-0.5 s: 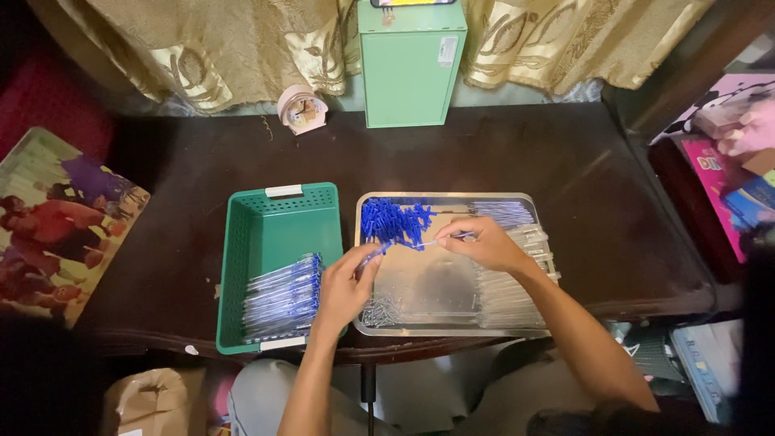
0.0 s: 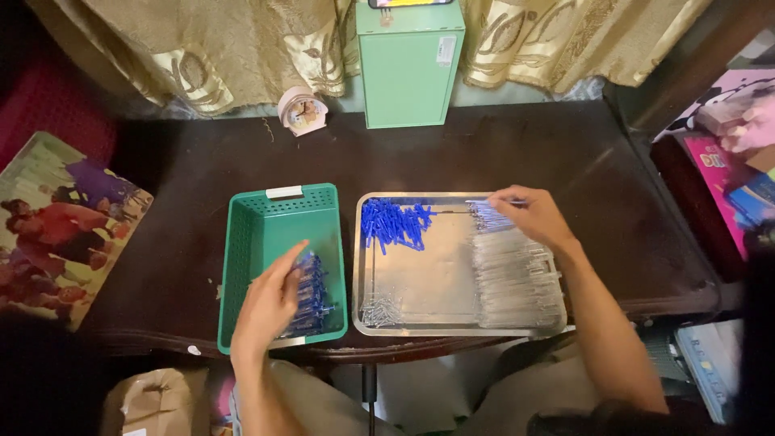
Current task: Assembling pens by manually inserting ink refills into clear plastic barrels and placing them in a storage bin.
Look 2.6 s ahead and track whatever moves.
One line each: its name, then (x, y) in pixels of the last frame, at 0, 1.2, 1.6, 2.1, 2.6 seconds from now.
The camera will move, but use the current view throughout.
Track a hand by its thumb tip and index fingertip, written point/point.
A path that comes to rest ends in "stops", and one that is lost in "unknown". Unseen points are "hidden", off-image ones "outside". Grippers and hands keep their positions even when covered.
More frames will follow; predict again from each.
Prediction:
left hand: (293, 279)/(309, 248) (297, 294)/(308, 272) (503, 251)/(506, 241) (535, 239)/(532, 229) (536, 240)/(530, 235)
right hand: (493, 210)/(489, 203) (517, 211)/(517, 208) (531, 187)/(532, 183) (533, 190)/(533, 188) (532, 193)/(533, 189)

